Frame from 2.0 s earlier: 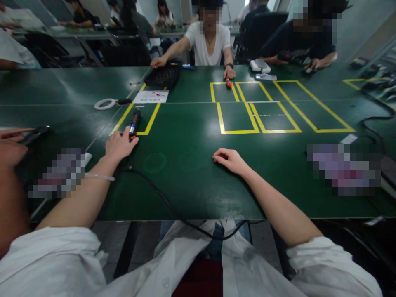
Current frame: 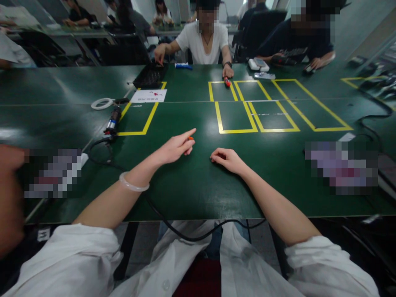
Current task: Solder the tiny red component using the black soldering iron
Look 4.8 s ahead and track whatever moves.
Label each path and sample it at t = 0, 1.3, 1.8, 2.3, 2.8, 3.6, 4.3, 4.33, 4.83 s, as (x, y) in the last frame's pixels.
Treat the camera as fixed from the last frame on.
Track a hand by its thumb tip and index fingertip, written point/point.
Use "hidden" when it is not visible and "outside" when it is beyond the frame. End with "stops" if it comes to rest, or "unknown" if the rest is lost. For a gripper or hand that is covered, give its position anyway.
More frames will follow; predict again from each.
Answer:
left hand: (193, 142)/(195, 129) (208, 158)/(212, 147) (209, 159)/(212, 148) (209, 158)/(212, 149) (209, 160)/(213, 149) (207, 155)/(207, 142) (210, 161)/(209, 156) (210, 161)/(209, 156) (155, 133)/(148, 124)

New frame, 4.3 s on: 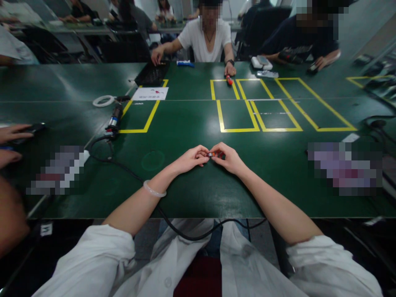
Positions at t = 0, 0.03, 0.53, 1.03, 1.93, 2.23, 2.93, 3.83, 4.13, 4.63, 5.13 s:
black corded soldering iron with blue label: (115, 119) (115, 119) (115, 119) (115, 117) (183, 133) (205, 137) (207, 139) (207, 138) (205, 138) (200, 136) (146, 124)
left hand: (211, 160)/(209, 154) (210, 160)/(210, 154) (156, 131)/(149, 122) (131, 131)/(111, 128) (189, 152)/(180, 142) (206, 160)/(202, 146) (208, 162)/(204, 146) (209, 162)/(204, 145) (212, 158)/(204, 145) (200, 157)/(196, 141) (149, 138)/(141, 129)

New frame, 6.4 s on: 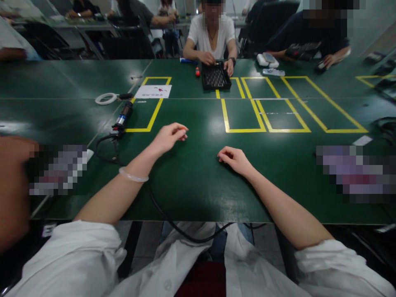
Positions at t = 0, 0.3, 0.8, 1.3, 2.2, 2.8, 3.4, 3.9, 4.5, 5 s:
left hand: (184, 131)/(186, 130) (219, 158)/(221, 145) (215, 150)/(214, 157) (217, 158)/(215, 156) (216, 160)/(213, 155) (213, 160)/(214, 156) (213, 160)/(213, 157) (215, 158)/(213, 157) (215, 158)/(213, 157) (216, 154)/(213, 159)

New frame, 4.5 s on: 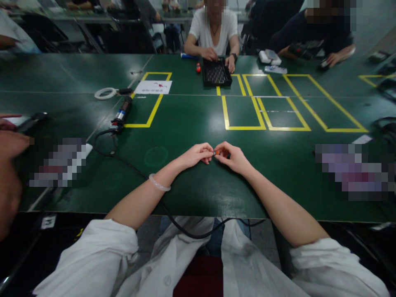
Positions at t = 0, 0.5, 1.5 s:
left hand: (214, 155)/(213, 154) (215, 150)/(212, 155) (205, 152)/(206, 153)

